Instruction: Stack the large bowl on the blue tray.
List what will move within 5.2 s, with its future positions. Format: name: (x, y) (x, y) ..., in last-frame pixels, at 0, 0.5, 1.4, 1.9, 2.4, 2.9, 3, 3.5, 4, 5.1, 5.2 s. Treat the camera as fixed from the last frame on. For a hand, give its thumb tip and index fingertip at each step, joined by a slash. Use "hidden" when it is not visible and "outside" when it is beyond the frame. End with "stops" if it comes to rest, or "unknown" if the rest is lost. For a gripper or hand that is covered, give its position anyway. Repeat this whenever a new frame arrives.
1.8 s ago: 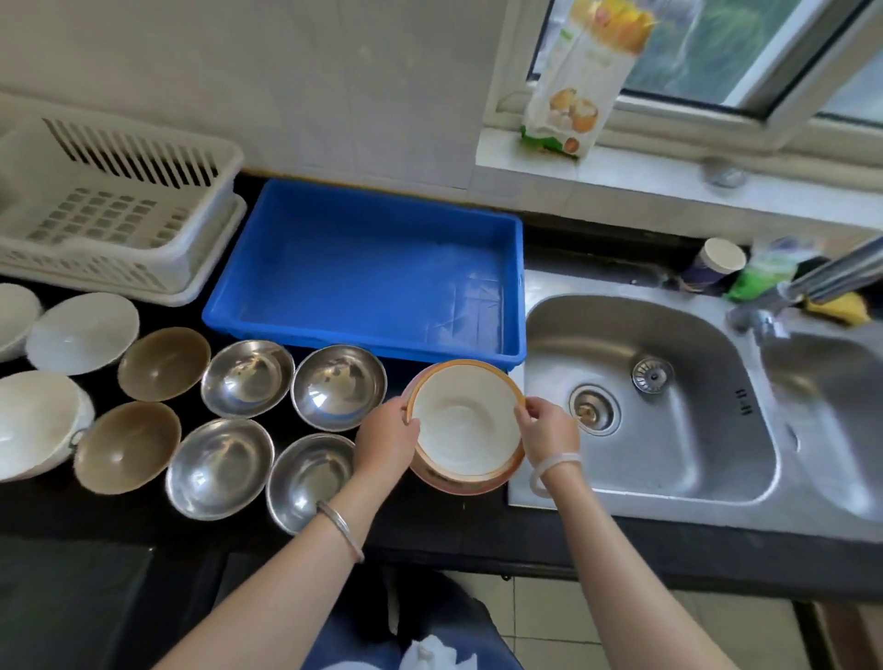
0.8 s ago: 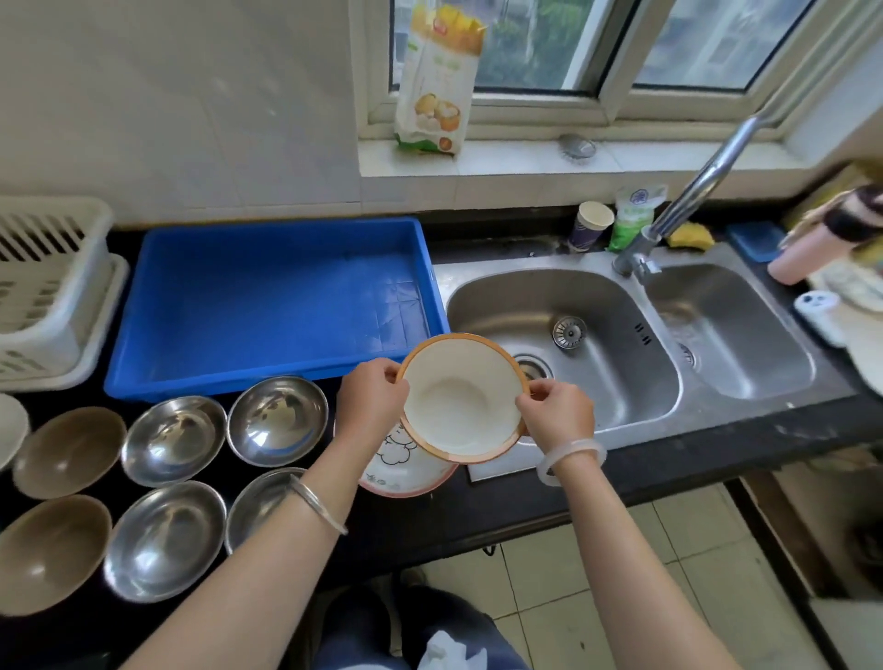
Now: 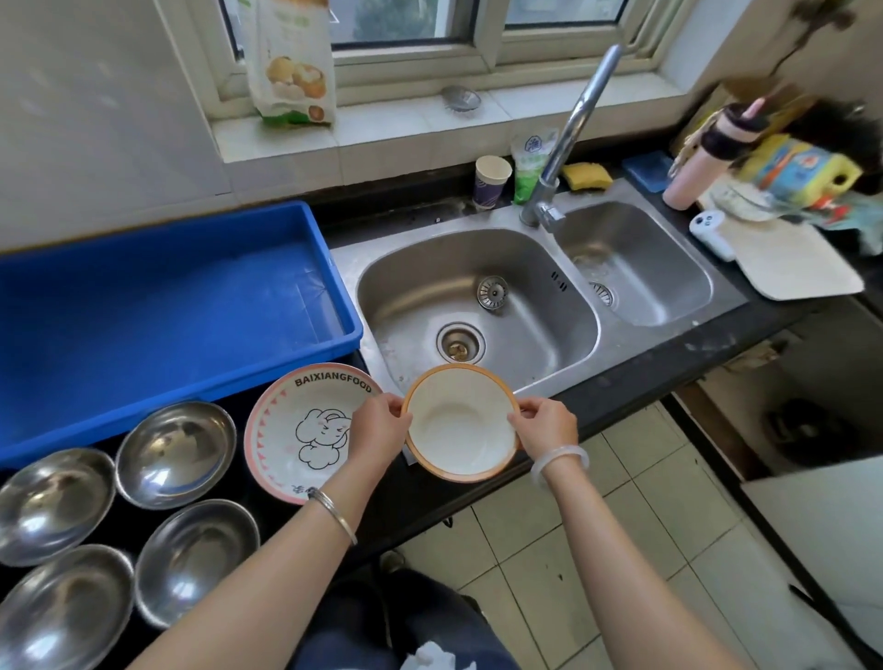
orange-rimmed white bowl: (461, 423) (457, 421) (419, 414) stops
large pink-rimmed elephant bowl: (315, 434) (315, 434) (294, 434) (269, 412) (107, 336) (75, 342) (77, 343) (85, 345) (65, 317) stops
left hand: (409, 412)/(409, 404) (407, 417)/(405, 404) (264, 480)/(269, 449) (212, 442)/(208, 428) (67, 388)/(63, 375) (28, 381)/(34, 360) (22, 382)/(32, 360) (42, 388)/(50, 375) (10, 361)/(22, 354) (110, 356)/(119, 352) (180, 356)/(190, 352)
right hand: (511, 414)/(505, 411) (510, 408)/(510, 399) (358, 381)/(352, 379) (341, 357)/(329, 366) (224, 308)/(214, 298) (172, 324)/(178, 316) (172, 327)/(176, 319) (165, 331)/(164, 324) (136, 309)/(143, 305) (212, 300)/(200, 306) (274, 316)/(261, 320)

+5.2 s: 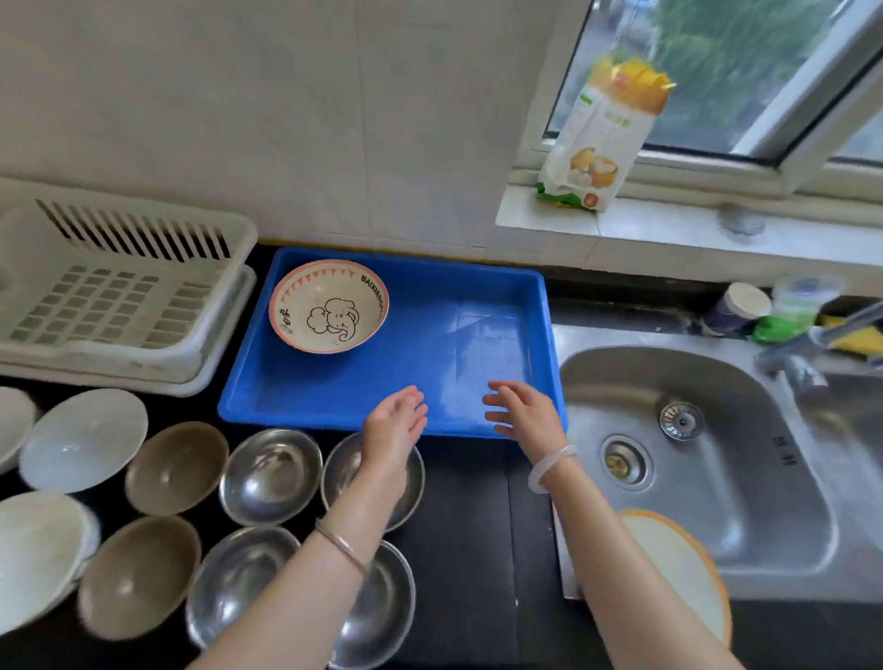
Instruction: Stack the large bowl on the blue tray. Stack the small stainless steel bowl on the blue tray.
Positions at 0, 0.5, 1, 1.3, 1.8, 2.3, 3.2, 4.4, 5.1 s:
orange-rimmed white bowl: (673, 569) (662, 600) (630, 547) (526, 442) (347, 314) (320, 290) (324, 296) stops
small stainless steel bowl: (373, 481) (373, 481) (373, 481) (373, 481) (373, 481) (373, 481) (373, 481) (398, 489) (424, 549)
small stainless steel bowl: (374, 605) (374, 605) (374, 605) (374, 605) (374, 605) (374, 605) (374, 605) (370, 603) (417, 504)
left hand: (414, 397)/(416, 391) (605, 562)/(593, 535) (562, 500)/(563, 498) (458, 415)/(462, 427) (292, 323)/(296, 318) (273, 300)/(275, 292) (276, 306)/(271, 296) (338, 547)/(351, 539) (373, 485)/(374, 482)
right hand: (500, 389)/(485, 387) (704, 572)/(696, 535) (675, 531)/(669, 524) (575, 430)/(573, 423) (400, 301)/(401, 299) (370, 278)/(367, 274) (375, 287)/(375, 283) (442, 487)/(437, 469) (472, 470)/(460, 479)

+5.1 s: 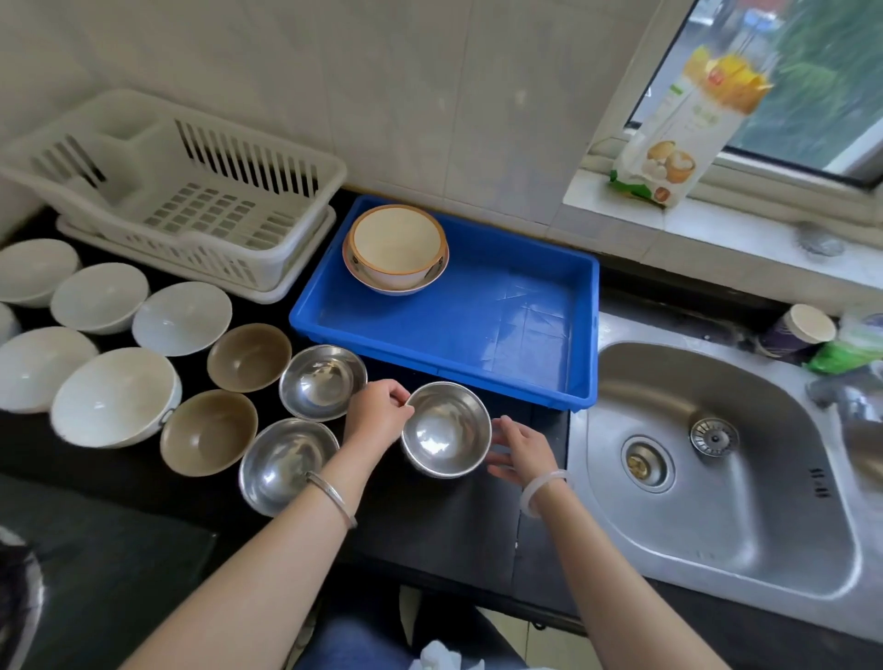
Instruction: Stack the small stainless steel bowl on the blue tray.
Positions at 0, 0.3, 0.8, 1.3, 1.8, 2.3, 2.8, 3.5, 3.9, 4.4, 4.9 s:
small stainless steel bowl: (444, 470) (438, 468) (447, 420) (459, 368) (494, 302) (485, 288) (484, 266) (483, 265) (485, 274) stops
small stainless steel bowl: (446, 430) (449, 431) (441, 436) (462, 380) (492, 309) (483, 292) (483, 269) stops
left hand: (410, 406)/(412, 402) (412, 413)/(412, 402) (405, 422)/(402, 407) (424, 361)/(419, 350) (462, 297)/(459, 297) (451, 290)/(454, 291) (457, 279)/(460, 277) (454, 278)/(453, 281) (420, 324)/(419, 315) (295, 480)/(274, 452) (269, 501)/(246, 479)
right hand: (499, 418)/(486, 425) (483, 429)/(481, 423) (474, 436)/(476, 427) (501, 380)/(492, 378) (526, 307)/(520, 311) (517, 291)/(513, 294) (512, 274)/(511, 278) (519, 275)/(510, 281) (496, 299)/(484, 303) (359, 391)/(371, 376) (376, 383)/(364, 386)

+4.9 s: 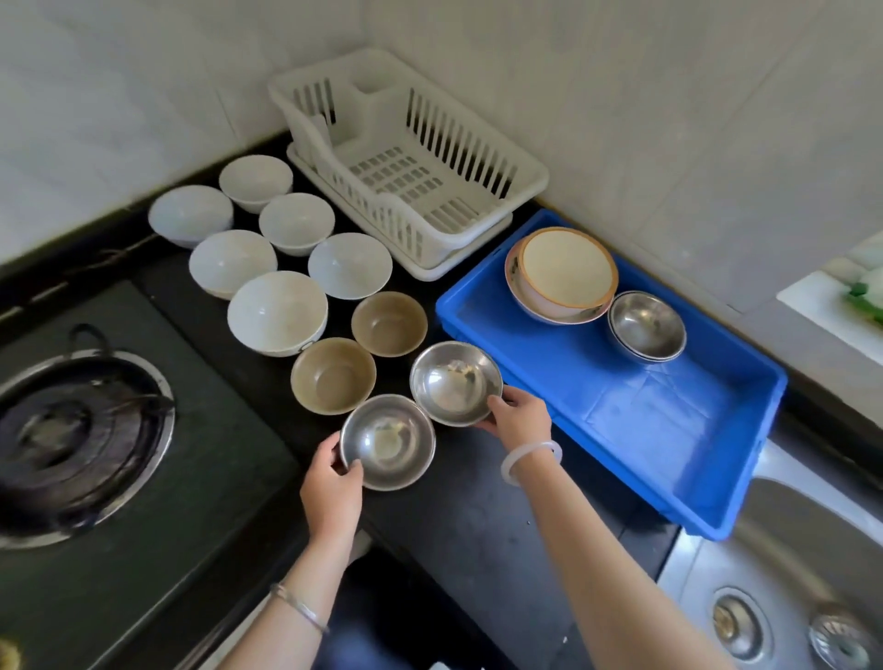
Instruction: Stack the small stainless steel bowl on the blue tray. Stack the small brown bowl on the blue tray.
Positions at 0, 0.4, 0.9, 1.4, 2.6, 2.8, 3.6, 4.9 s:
small stainless steel bowl: (455, 383) (416, 428) (409, 444) (432, 423) (665, 316) (657, 319) stops
small stainless steel bowl: (388, 442) (398, 470) (409, 449) (432, 428) (653, 325) (646, 326) (648, 325) (647, 336)
left hand: (355, 462)/(345, 432) (349, 442)/(365, 436) (367, 449)/(366, 435) (390, 422)/(389, 407) (633, 314)/(629, 309) (631, 320)/(624, 312) (626, 328)/(615, 309) (311, 399)/(283, 371)
right hand: (493, 401)/(480, 400) (463, 424)/(453, 431) (451, 437)/(457, 424) (466, 428)/(468, 413) (693, 333)/(690, 332) (689, 333)/(679, 334) (682, 333)/(691, 329) (417, 342)/(417, 334)

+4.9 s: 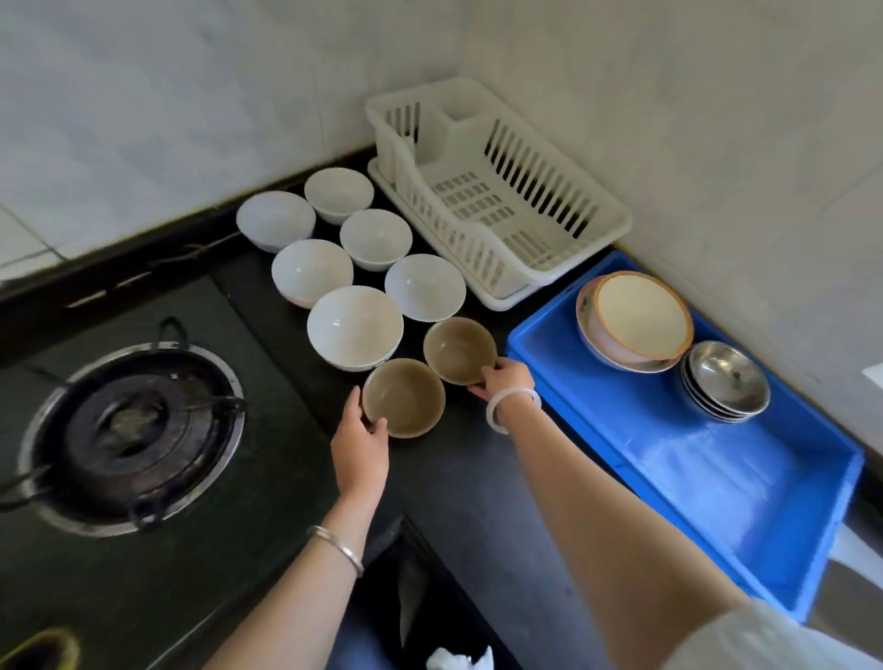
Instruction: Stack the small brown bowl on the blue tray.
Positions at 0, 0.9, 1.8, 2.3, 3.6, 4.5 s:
small brown bowl: (459, 351) (405, 395) (604, 391) (786, 474) (789, 440) (786, 440)
small brown bowl: (403, 398) (406, 405) (597, 398) (773, 477) (782, 443) (780, 444)
left hand: (381, 418)/(355, 386) (369, 409)/(365, 394) (564, 378)/(573, 372) (742, 458)/(739, 449) (751, 435)/(746, 430) (662, 413)/(658, 396)
right hand: (486, 372)/(483, 363) (445, 397)/(442, 391) (631, 418)/(626, 406) (784, 514)/(785, 510) (782, 469)/(785, 464) (722, 460)/(706, 446)

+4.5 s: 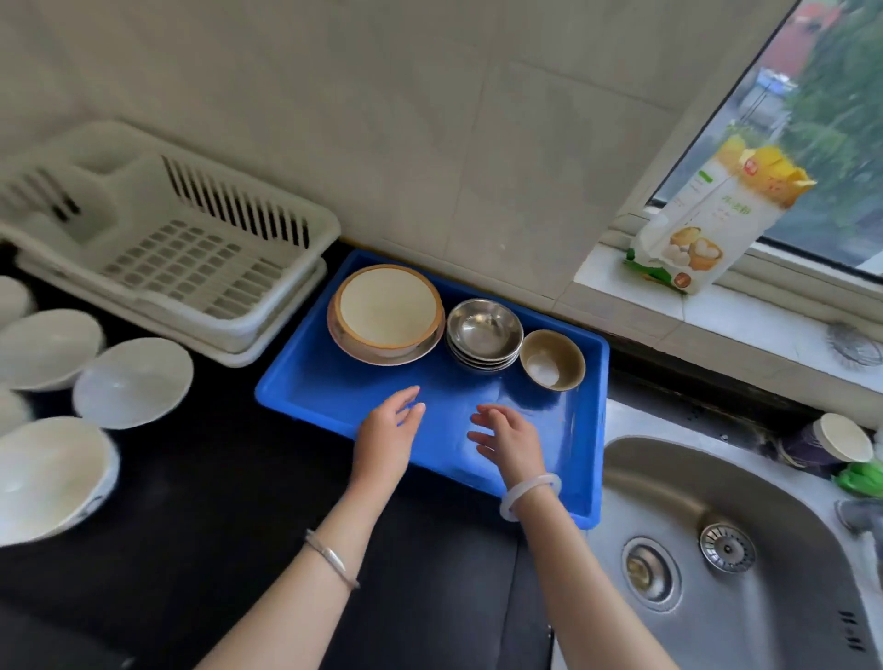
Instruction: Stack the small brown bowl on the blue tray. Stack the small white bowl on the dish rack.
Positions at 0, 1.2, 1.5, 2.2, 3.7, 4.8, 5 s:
small white bowl: (132, 383) (122, 367) (31, 441) (47, 473) (151, 203) (171, 210) (168, 208)
white bowl with patterned outside: (51, 478) (57, 475) (55, 505) (64, 485) (168, 240) (185, 242) (182, 241)
left hand: (419, 404)/(417, 386) (0, 530)/outside outside outside (103, 225)/(111, 215) (135, 227)/(146, 222) (125, 221)/(140, 227)
right hand: (491, 416)/(475, 410) (168, 383)/(159, 368) (102, 425)/(80, 426) (106, 452)/(105, 444) (194, 208)/(205, 208) (206, 201)/(207, 213) (202, 202)/(212, 214)

